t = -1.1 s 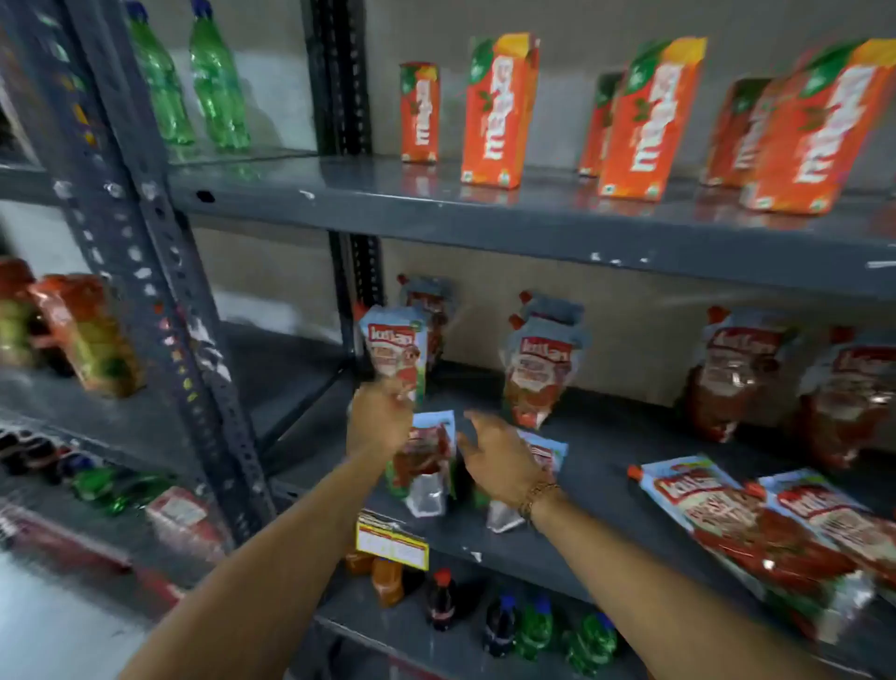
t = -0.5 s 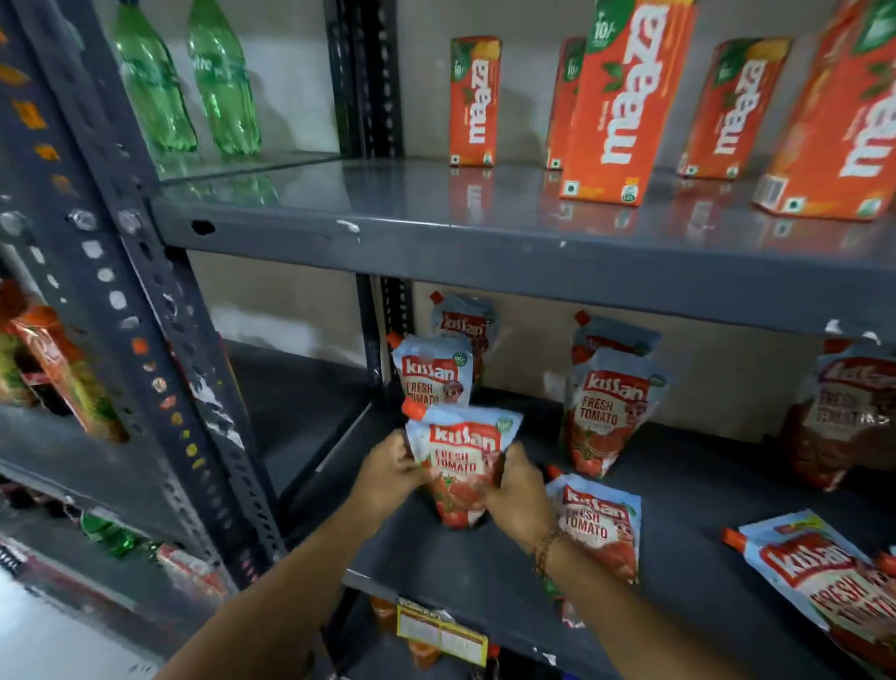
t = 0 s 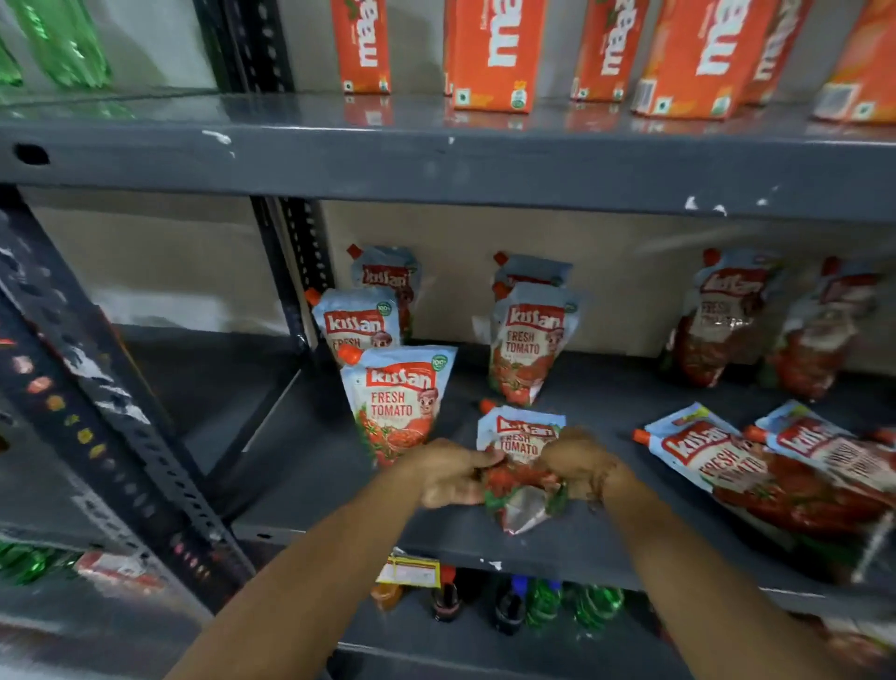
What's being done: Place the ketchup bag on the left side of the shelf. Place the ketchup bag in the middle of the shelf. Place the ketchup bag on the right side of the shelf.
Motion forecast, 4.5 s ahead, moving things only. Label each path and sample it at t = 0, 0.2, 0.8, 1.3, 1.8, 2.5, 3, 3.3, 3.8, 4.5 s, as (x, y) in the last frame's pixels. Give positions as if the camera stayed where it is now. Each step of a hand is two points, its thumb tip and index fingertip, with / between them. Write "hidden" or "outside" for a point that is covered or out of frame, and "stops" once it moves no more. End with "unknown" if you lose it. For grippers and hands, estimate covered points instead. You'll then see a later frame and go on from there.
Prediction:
small Kissan ketchup pouch: (521, 465) (524, 407) (512, 402) (500, 409) stops
large Kissan ketchup pouch: (749, 484) (749, 484) (749, 484) (750, 487) (723, 411) (735, 405) stops
large Kissan ketchup pouch: (837, 463) (837, 463) (837, 463) (837, 463) (837, 463) (853, 469) outside outside stops
left hand: (503, 465)/(503, 472) (506, 449)/(494, 419) (498, 442)/(471, 425) (755, 483)/(763, 487) (694, 424)/(682, 403) (847, 471)/(828, 454) (845, 421)/(830, 411) outside outside outside
right hand: (523, 466)/(535, 450) (537, 431)/(552, 397) (546, 439)/(546, 408) (773, 447)/(774, 441) (767, 428)/(770, 444) outside outside outside outside outside

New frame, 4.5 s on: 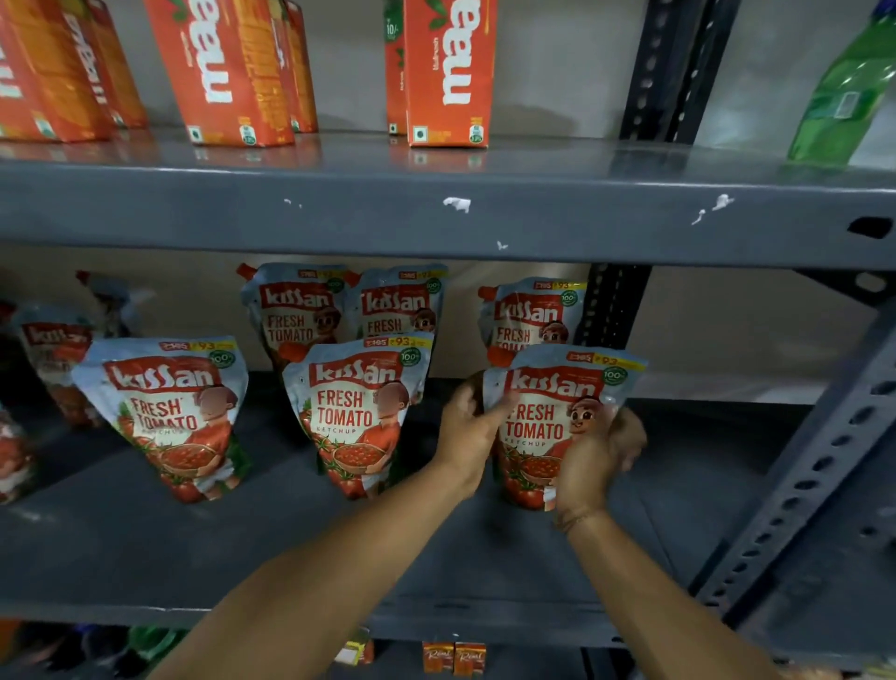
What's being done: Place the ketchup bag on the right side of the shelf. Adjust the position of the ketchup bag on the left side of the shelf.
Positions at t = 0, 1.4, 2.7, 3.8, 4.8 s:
small Kissan ketchup pouch: (10, 456) (10, 456) (10, 456) (17, 424) outside
large Kissan ketchup pouch: (168, 416) (168, 416) (248, 410) (228, 435) (228, 435)
large Kissan ketchup pouch: (353, 415) (402, 414) (426, 432) (426, 432) hidden
left hand: (515, 396)/(515, 381) (295, 394)/(326, 412) (188, 374)/(212, 398) outside outside
right hand: (608, 401)/(600, 401) (436, 417)/(434, 426) (311, 378)/(294, 377) (15, 444)/(32, 425) outside

